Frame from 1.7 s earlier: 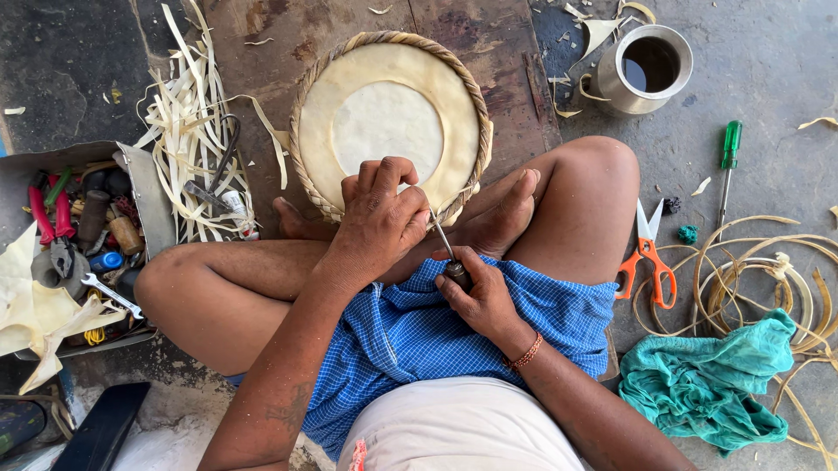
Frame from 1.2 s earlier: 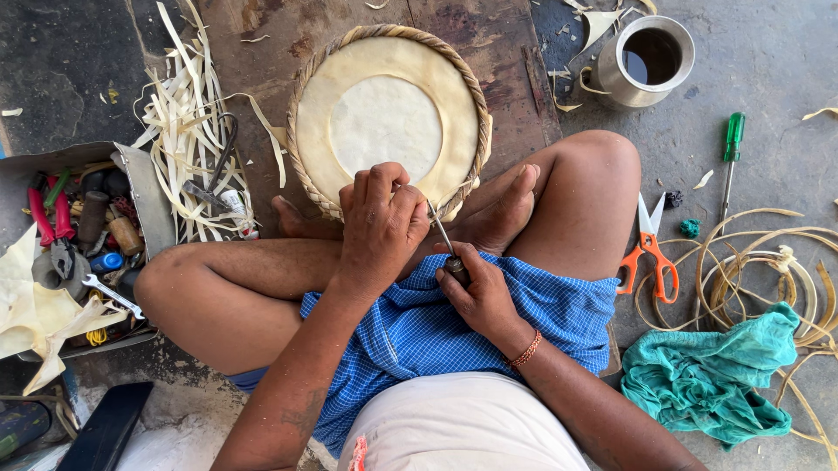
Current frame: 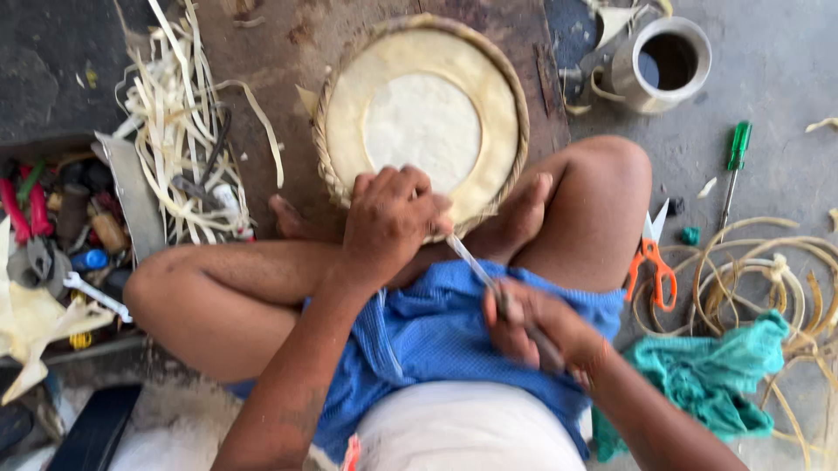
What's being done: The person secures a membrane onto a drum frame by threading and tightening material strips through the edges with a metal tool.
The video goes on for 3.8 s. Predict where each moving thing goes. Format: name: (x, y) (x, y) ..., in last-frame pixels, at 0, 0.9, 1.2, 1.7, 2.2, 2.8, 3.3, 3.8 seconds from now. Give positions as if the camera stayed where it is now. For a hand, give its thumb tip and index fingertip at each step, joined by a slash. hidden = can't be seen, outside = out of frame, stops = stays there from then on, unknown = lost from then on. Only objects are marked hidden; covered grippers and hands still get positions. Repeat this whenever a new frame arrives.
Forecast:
drum with hide head and braided rim: (422, 128) (433, 123) (444, 121) (442, 126) (420, 122) (425, 130) (428, 134) (428, 148)
metal chisel tool with dark wooden handle: (508, 304) hidden hidden hidden (476, 279) (512, 276) (571, 220) (561, 217)
left hand: (454, 227)/(446, 203) (442, 233)/(444, 199) (443, 235)/(441, 212) (451, 219)/(434, 207) (443, 216)/(436, 205) (437, 230)/(428, 219) (442, 231)/(436, 222) (442, 252)/(435, 243)
right hand: (497, 326)/(478, 325) (455, 243)/(463, 265) (456, 273)/(460, 255) (445, 216)/(440, 222) (517, 248)/(507, 260) (529, 293)/(519, 250) (613, 249)/(633, 221) (679, 181)/(690, 142)

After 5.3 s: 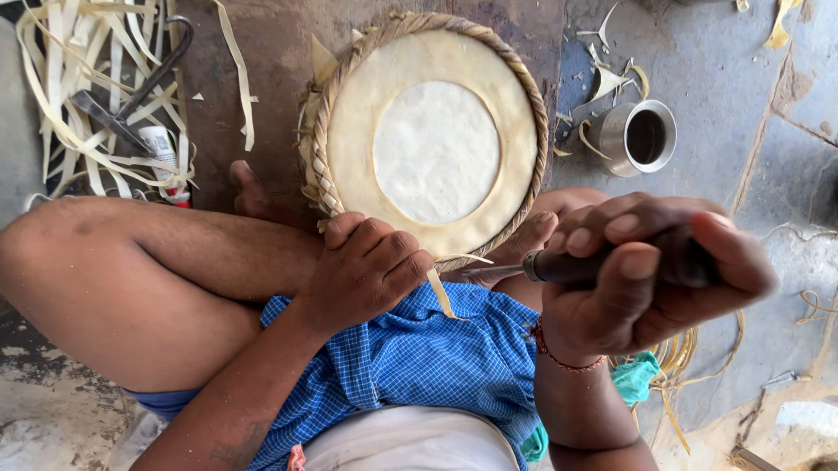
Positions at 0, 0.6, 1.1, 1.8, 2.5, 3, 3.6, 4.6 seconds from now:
drum with hide head and braided rim: (428, 147) (425, 145) (427, 135) (418, 138) (415, 132) (411, 130) (406, 132) (410, 124)
metal chisel tool with dark wooden handle: (557, 267) (520, 262) (507, 305) (524, 326) (481, 329) (443, 310) (440, 307) (435, 299)
left hand: (419, 263)/(424, 262) (420, 258)/(421, 260) (421, 262)/(421, 259) (419, 252)/(422, 252) (423, 252)/(427, 249) (439, 256)/(438, 246) (458, 228)/(459, 217) (426, 226)/(423, 226)
right hand: (638, 265)/(685, 237) (597, 272)/(652, 247) (537, 360)/(600, 360) (544, 378)/(518, 306) (483, 365)/(497, 312) (435, 324)/(421, 296) (427, 310)/(401, 294) (418, 307)/(399, 284)

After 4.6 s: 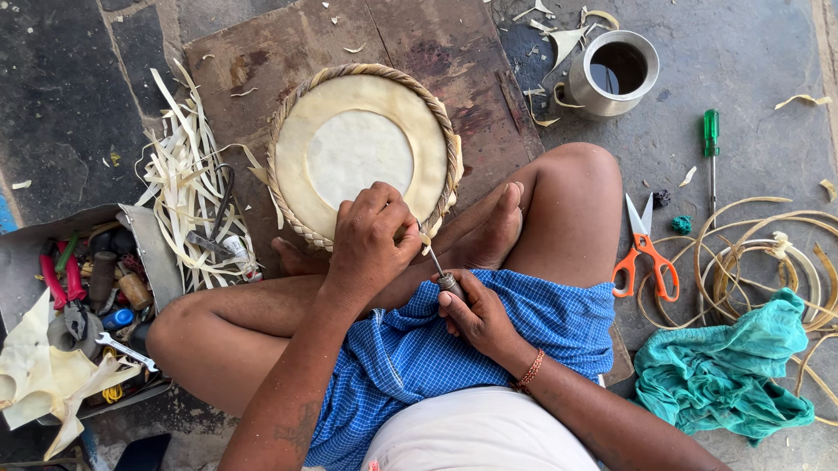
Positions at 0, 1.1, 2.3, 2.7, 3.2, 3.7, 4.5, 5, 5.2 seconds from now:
drum with hide head and braided rim: (363, 160) (363, 158) (368, 156) (369, 157) (367, 158) (364, 160) (377, 150) (369, 155) (380, 148)
metal chisel tool with dark wooden handle: (448, 283) (444, 282) (459, 297) (459, 297) (443, 274) (446, 275) (514, 268) stops
left hand: (412, 226)/(405, 225) (422, 229)/(408, 213) (418, 236)/(411, 214) (417, 235)/(414, 220) (418, 228)/(413, 215) (421, 227)/(411, 212) (404, 234)/(402, 223) (394, 233)/(391, 224) (385, 244)/(393, 227)
right hand: (442, 294)/(433, 282) (439, 294)/(427, 285) (431, 234)/(443, 225) (438, 275)/(447, 246) (422, 291)/(429, 264) (431, 289)/(434, 264) (424, 275)/(424, 268) (432, 273)/(436, 280) (420, 259)/(422, 259)

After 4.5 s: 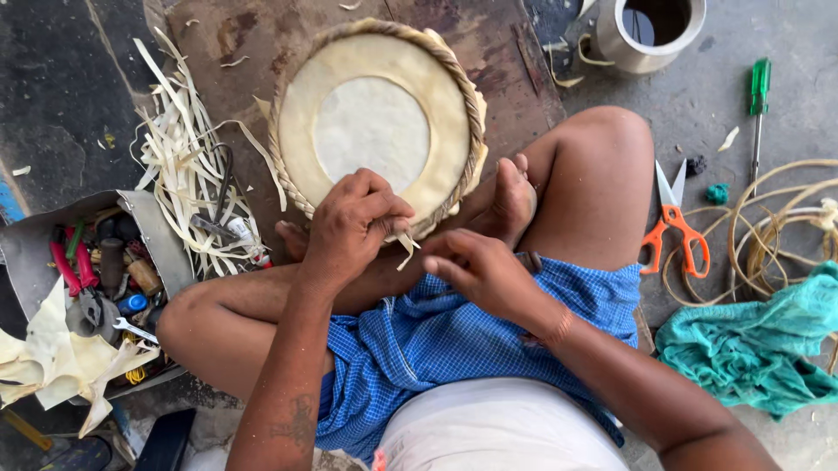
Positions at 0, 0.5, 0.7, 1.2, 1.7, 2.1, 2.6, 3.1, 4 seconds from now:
drum with hide head and braided rim: (377, 131) (368, 138) (380, 129) (376, 131) (356, 127) (340, 135) (345, 173) (325, 181) (324, 179)
metal chisel tool with dark wooden handle: (530, 262) (530, 262) (530, 262) (530, 262) (468, 273) (506, 245) (483, 205) (392, 191) (397, 173)
left hand: (409, 223)/(407, 211) (399, 222)/(395, 213) (389, 234)/(397, 216) (417, 235)/(395, 230) (398, 222)/(392, 215) (344, 126)/(315, 116) (316, 82)/(296, 110) (299, 116)/(296, 116) (344, 121)/(302, 100)
right hand: (432, 265)/(432, 257) (440, 264)/(445, 270) (427, 250)/(429, 249) (424, 233)/(420, 234) (496, 287)/(483, 249) (515, 278)/(518, 242) (497, 240)/(488, 193) (415, 229)/(400, 176) (410, 195)/(392, 159)

